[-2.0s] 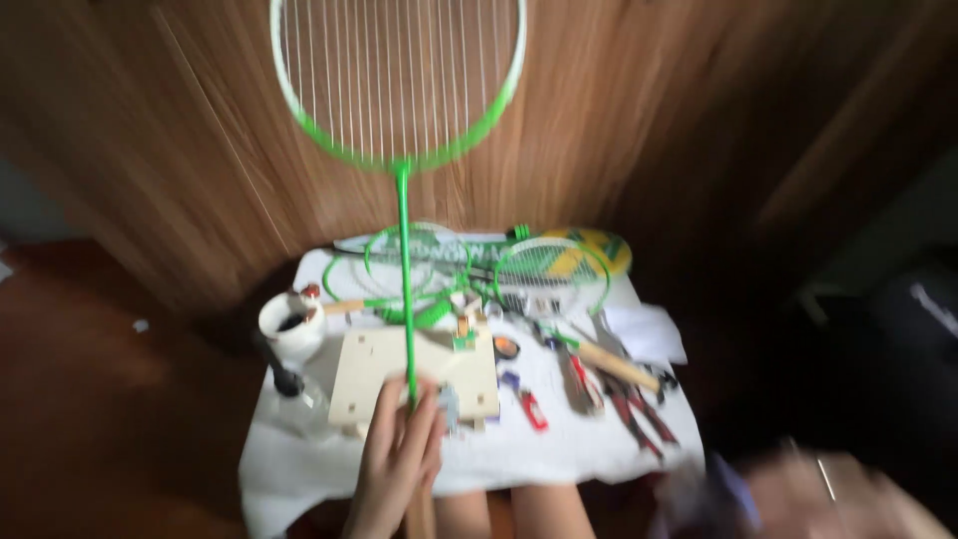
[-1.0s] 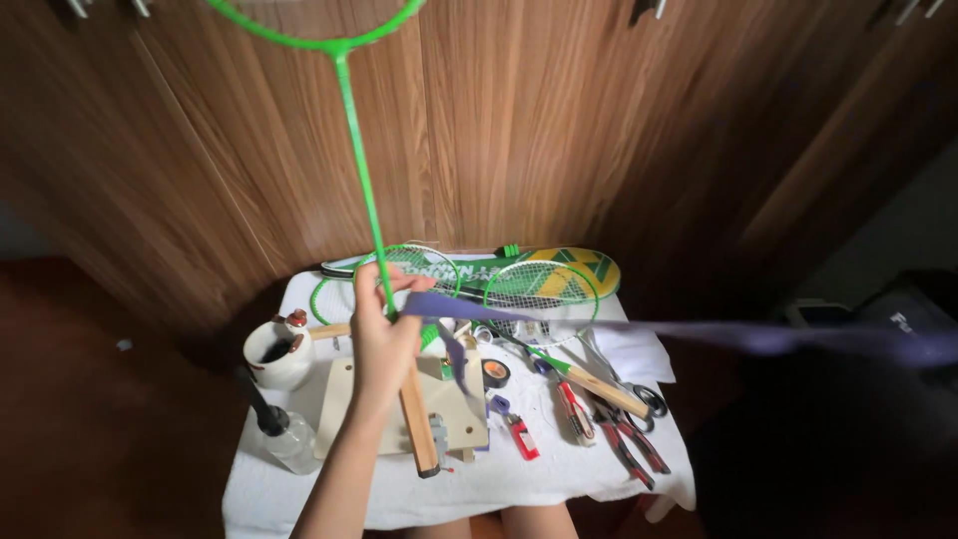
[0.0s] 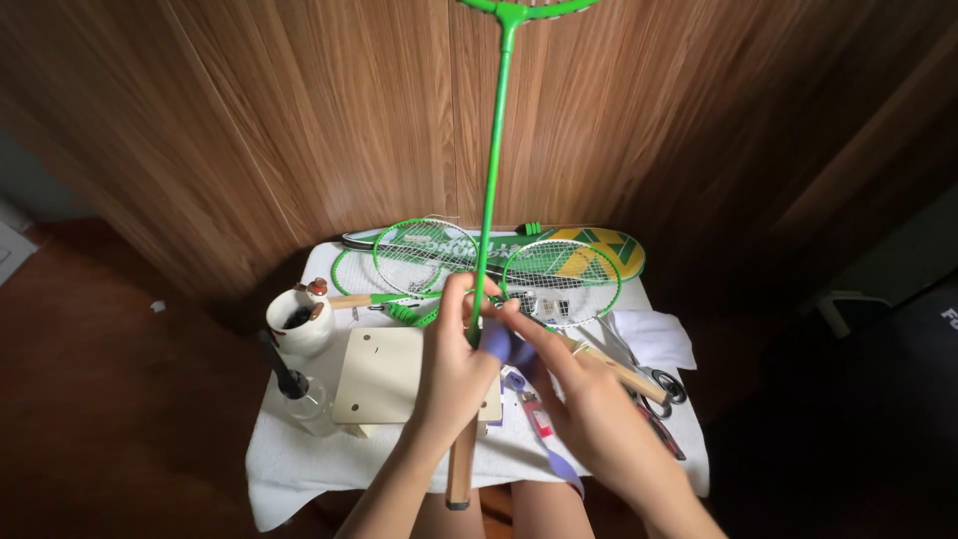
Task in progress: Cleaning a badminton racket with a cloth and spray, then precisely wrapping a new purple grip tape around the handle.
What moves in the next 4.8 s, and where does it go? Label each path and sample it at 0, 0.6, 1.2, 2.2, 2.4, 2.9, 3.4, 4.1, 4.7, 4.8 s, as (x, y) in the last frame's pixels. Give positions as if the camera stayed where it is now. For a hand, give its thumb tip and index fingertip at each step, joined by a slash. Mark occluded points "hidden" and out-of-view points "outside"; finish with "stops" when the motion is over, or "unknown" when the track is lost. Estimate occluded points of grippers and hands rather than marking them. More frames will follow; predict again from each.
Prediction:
green and white badminton racket: (495, 127) (429, 123) (374, 124) (462, 285) (494, 262) (436, 126) (548, 146) (543, 176) (537, 172) (558, 180)
purple grip tape: (524, 382) (543, 361) (483, 392) (583, 510) (582, 442) (644, 218) (746, 386) (764, 204) (581, 475) (573, 475)
left hand: (516, 311)/(494, 293) (471, 284)/(468, 277) (403, 295)/(410, 278) (528, 509)/(493, 456) (556, 464)/(522, 399) (473, 241)/(437, 221) (502, 268)/(500, 288) (547, 341)/(512, 321) (531, 342)/(504, 327) (542, 351)/(517, 335)
right hand: (541, 379)/(518, 313) (593, 392)/(590, 308) (557, 458)/(537, 434) (613, 446)/(562, 458) (591, 382)/(552, 390) (790, 182)/(727, 184) (742, 252)/(719, 272) (850, 283)/(802, 294) (708, 386)/(689, 352) (635, 368)/(612, 337)

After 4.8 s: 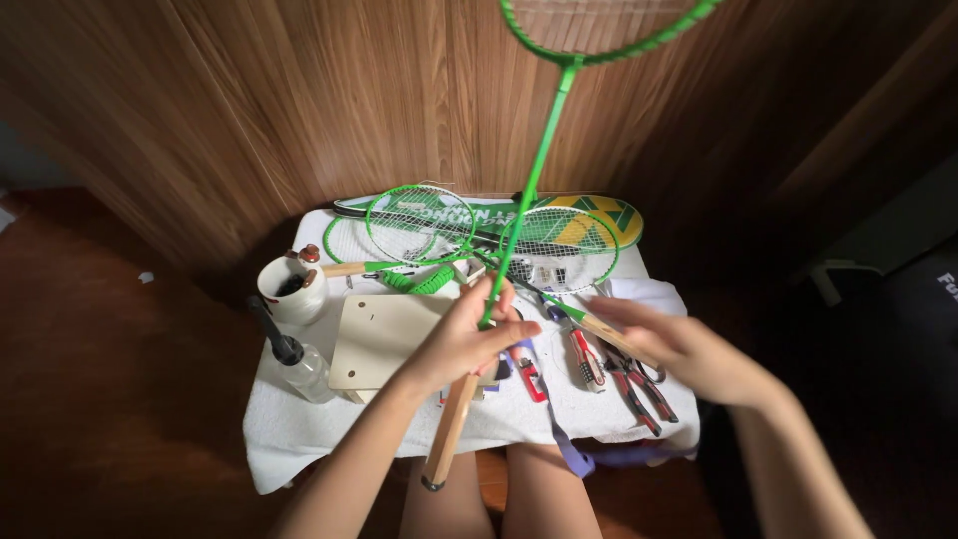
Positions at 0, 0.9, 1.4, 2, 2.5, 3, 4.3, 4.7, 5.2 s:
green and white badminton racket: (545, 142) (596, 171) (580, 167) (495, 207) (518, 203) (500, 203) (502, 189) stops
purple grip tape: (569, 449) (571, 408) (582, 396) (536, 347) (520, 389) (502, 395) (517, 399) stops
left hand: (533, 326)/(505, 310) (493, 313)/(534, 348) (526, 390)/(517, 390) (514, 398)/(502, 400) (480, 382)/(509, 415) (486, 387)/(494, 423) (472, 388)/(511, 370) stops
right hand: (625, 337)/(601, 306) (536, 282)/(517, 273) (540, 285)/(539, 269) (543, 303)/(541, 294) (543, 366)/(541, 357) (542, 394)/(521, 402) (530, 395)/(525, 395) stops

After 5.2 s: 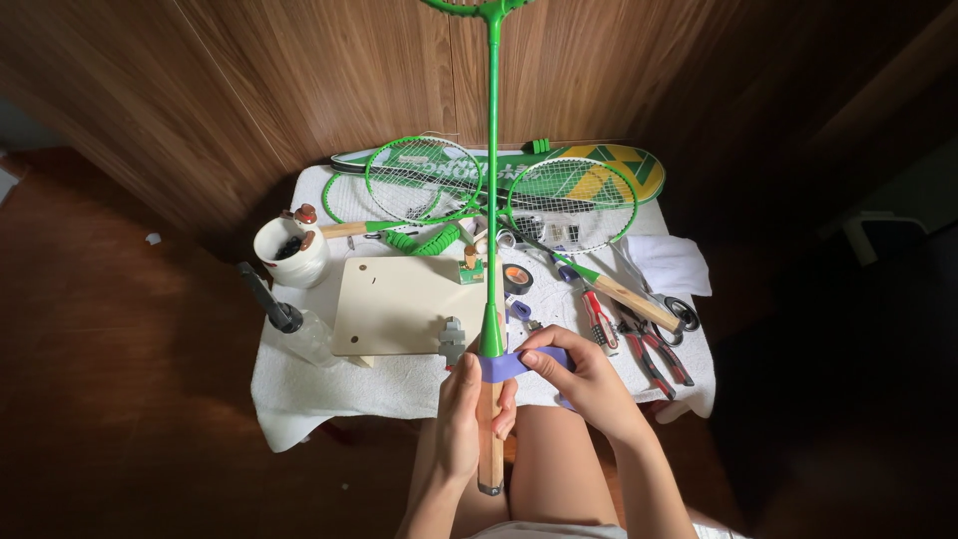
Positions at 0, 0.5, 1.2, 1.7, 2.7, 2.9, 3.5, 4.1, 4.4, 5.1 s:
green and white badminton racket: (493, 127) (593, 144) (622, 143) (611, 131) (514, 118) (501, 117) (497, 114) (509, 113) (504, 113) (532, 139)
purple grip tape: (512, 365) (514, 393) (514, 385) (511, 347) (513, 350) (508, 351) (508, 355) (508, 363) (504, 365) (508, 387)
left hand: (466, 356)/(511, 340) (485, 366)/(485, 312) (480, 387)/(503, 302) (518, 364)/(493, 342) (489, 356)/(514, 356) (485, 355)/(510, 357) (479, 355)/(506, 365) (470, 358)/(506, 376) (467, 359)/(514, 381) (499, 377)/(510, 415)
right hand: (527, 358)/(521, 355) (518, 370)/(509, 330) (522, 372)/(509, 364) (521, 346)/(507, 338) (526, 354)/(536, 355) (523, 351)/(529, 353) (524, 356)/(529, 349) (524, 362)/(547, 346) (523, 360)/(540, 333) (514, 378)/(503, 361)

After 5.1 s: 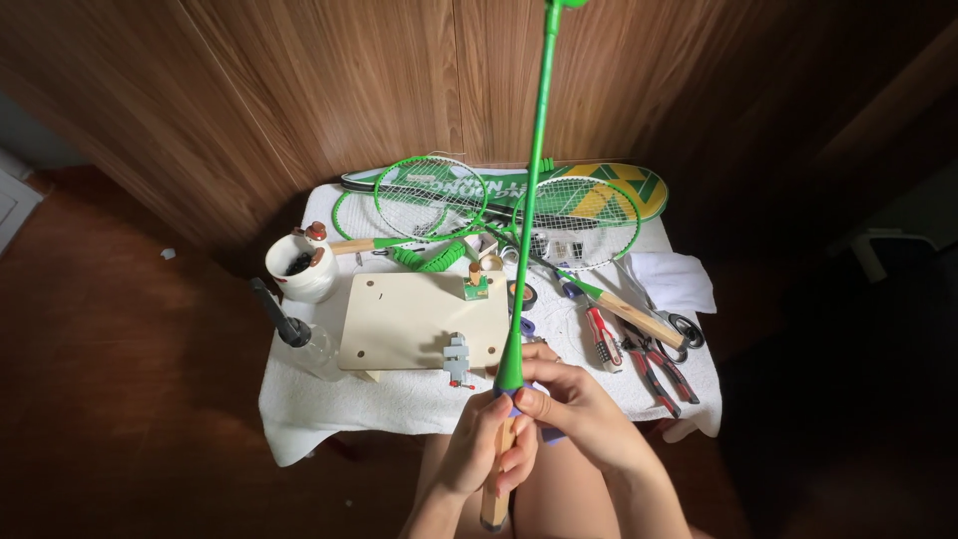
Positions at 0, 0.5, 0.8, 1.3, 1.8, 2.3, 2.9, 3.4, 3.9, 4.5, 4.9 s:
green and white badminton racket: (536, 157) (556, 148) (520, 139) (515, 139) (519, 146) (550, 151) (562, 144) (543, 139) (526, 141) (590, 154) (577, 146)
purple grip tape: (513, 401) (536, 384) (523, 377) (522, 382) (513, 396) (516, 409) (524, 360) (514, 362) (509, 357) (524, 390) (531, 369)
left hand: (505, 391)/(516, 430) (500, 372)/(530, 398) (491, 364)/(518, 399) (484, 357)/(527, 379) (480, 368)/(509, 437) (489, 378)/(521, 446) (510, 377)/(525, 406) (494, 371)/(503, 413) (485, 365)/(512, 414) (493, 383)/(513, 457) (494, 368)/(528, 417)
right hand: (520, 392)/(508, 375) (516, 390)/(516, 374) (509, 390)/(509, 366) (529, 391)/(546, 390) (529, 388)/(538, 391) (529, 415)/(494, 380) (512, 371)/(520, 343) (517, 381)/(535, 382) (526, 361)/(539, 376) (546, 391)/(520, 373) (527, 389)/(508, 367)

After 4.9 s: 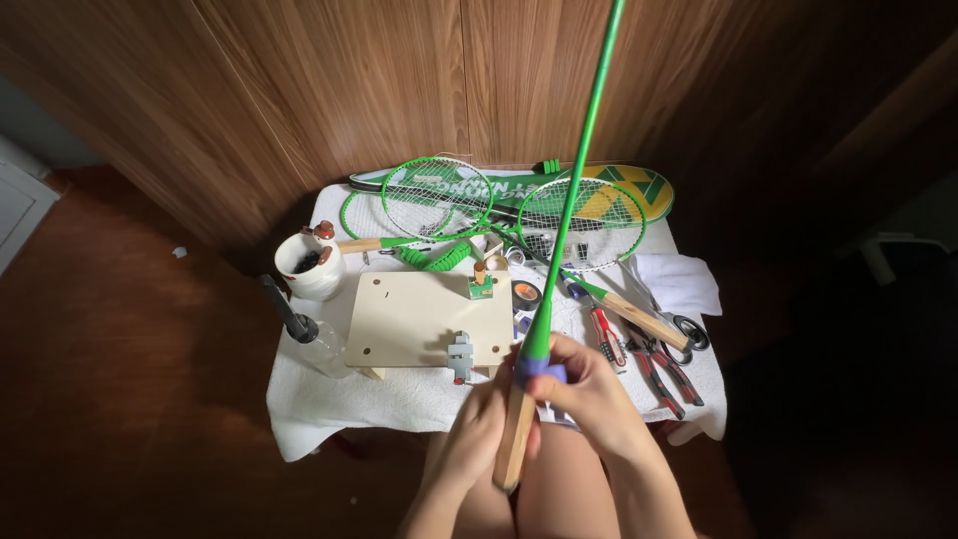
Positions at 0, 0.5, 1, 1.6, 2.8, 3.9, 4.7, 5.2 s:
green and white badminton racket: (584, 150) (539, 136) (519, 145) (528, 140) (557, 146) (532, 149) (583, 157) (558, 140)
purple grip tape: (536, 370) (517, 355) (514, 350) (508, 364) (518, 341) (520, 352) (537, 356) (527, 354)
left hand: (500, 369)/(533, 418) (502, 369)/(518, 406) (485, 355)/(512, 397) (476, 363)/(506, 423) (504, 362)/(522, 389) (491, 354)/(525, 408) (507, 362)/(538, 404) (515, 363)/(529, 398)
right hand: (531, 390)/(513, 368) (530, 366)/(520, 348) (545, 354)/(555, 364) (536, 356)/(548, 361) (523, 359)/(524, 335) (540, 354)/(553, 358) (543, 369)/(514, 355) (540, 363)/(530, 350)

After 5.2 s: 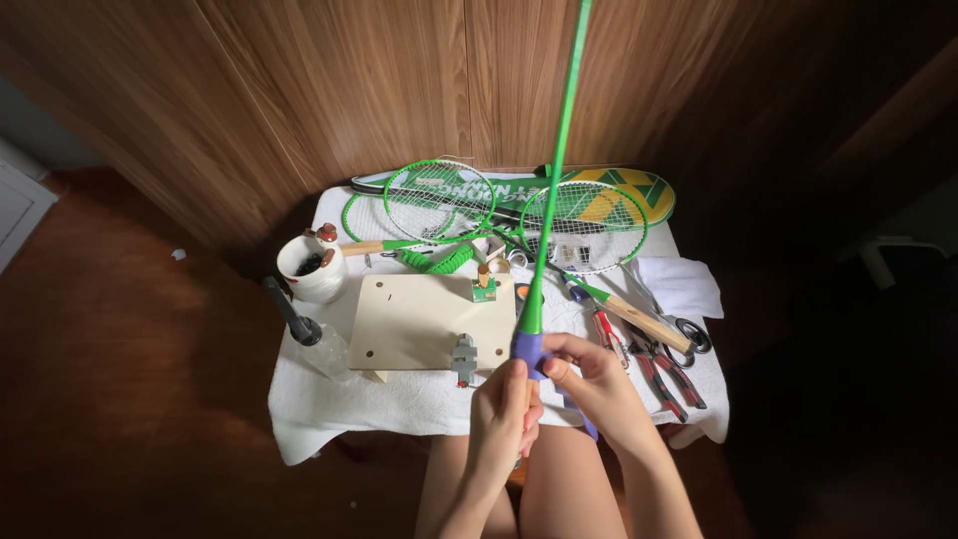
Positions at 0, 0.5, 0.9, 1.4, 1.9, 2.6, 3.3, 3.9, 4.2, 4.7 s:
green and white badminton racket: (560, 142) (538, 141) (544, 145) (513, 136) (486, 142) (526, 143) (549, 154) (529, 141) (518, 142) (556, 149)
purple grip tape: (528, 355) (520, 353) (514, 358) (513, 348) (498, 351) (513, 356) (520, 381) (510, 353) (508, 353) (517, 365)
left hand: (517, 363)/(531, 399) (490, 354)/(522, 395) (484, 354)/(514, 414) (481, 351)/(521, 408) (476, 353)/(510, 395) (484, 349)/(513, 410) (483, 369)/(547, 440) (489, 361)/(513, 417) (479, 356)/(505, 413) (496, 370)/(504, 431)
right hand: (542, 364)/(532, 351) (550, 359)/(559, 366) (523, 354)/(521, 361) (512, 357)/(490, 341) (515, 372)/(521, 372) (533, 360)/(540, 364) (535, 394)/(505, 352) (519, 376)/(522, 337) (535, 369)/(541, 374) (523, 366)/(525, 374)

